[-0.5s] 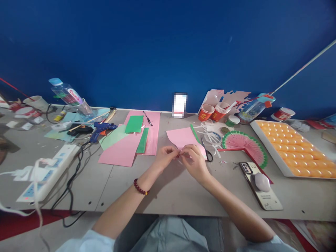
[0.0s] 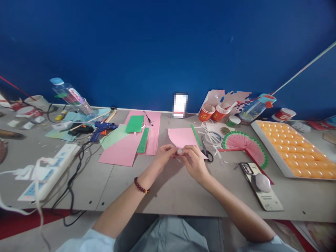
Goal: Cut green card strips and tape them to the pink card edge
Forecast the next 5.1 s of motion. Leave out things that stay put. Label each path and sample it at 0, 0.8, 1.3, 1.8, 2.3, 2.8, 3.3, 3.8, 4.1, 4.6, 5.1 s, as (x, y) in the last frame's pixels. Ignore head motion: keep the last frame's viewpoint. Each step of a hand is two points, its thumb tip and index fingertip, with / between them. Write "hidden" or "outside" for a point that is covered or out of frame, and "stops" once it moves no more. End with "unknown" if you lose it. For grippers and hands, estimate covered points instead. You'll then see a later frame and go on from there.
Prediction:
pink card sheet with taped edge: (183, 139) (184, 138) (186, 140) (187, 137) (179, 142) (176, 145) (177, 144) (177, 138) stops
narrow green card strip: (196, 136) (196, 136) (196, 136) (196, 136) (196, 136) (196, 136) (201, 140) (202, 129) (195, 136) (191, 144) (184, 146)
white tape backing strip: (180, 152) (182, 152) (178, 150) (216, 138) (221, 142) hidden hidden hidden hidden hidden hidden
left hand: (180, 148)/(177, 155) (181, 149)/(178, 155) (172, 146)/(171, 149) (171, 145)/(169, 147) (163, 143)/(163, 146) (162, 153)/(161, 157) (164, 156)/(170, 156) (171, 150)/(175, 149) (187, 146)/(185, 138) (183, 149)/(180, 149) (171, 148)/(174, 147)
right hand: (184, 155)/(180, 156) (185, 154)/(181, 154) (184, 155)/(182, 157) (241, 129)/(243, 132) (223, 140)/(223, 139) (205, 135)/(202, 135) (199, 131)/(198, 132) (200, 124)/(202, 119) (194, 133)/(195, 124) (197, 137)/(198, 137) (192, 142)/(191, 144)

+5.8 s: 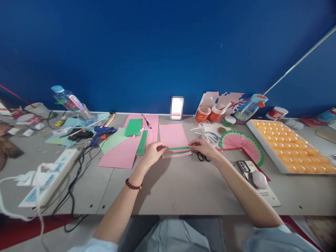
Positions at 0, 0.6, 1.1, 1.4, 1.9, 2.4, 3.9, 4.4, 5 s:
narrow green card strip: (178, 148) (177, 154) (177, 154) (176, 155) (174, 153) (177, 154) (182, 154) stops
left hand: (167, 148)/(168, 149) (169, 152)/(175, 149) (188, 154)/(181, 158) (190, 152)/(185, 154) (188, 151)/(185, 155) (187, 151)/(184, 154) (189, 155)/(180, 157) (182, 154)/(177, 156) (181, 154)/(175, 156)
right hand: (189, 147)/(189, 146) (189, 151)/(188, 151) (188, 150)/(186, 150) (189, 149)/(188, 149) (190, 150)/(187, 151) (191, 151)/(188, 150) (192, 155)/(190, 155) stops

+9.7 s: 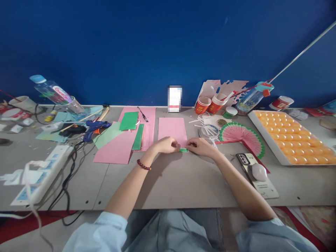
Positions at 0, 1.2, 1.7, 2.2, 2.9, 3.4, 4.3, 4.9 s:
left hand: (179, 150)/(174, 152) (177, 147)/(175, 150) (176, 146)/(172, 147) stops

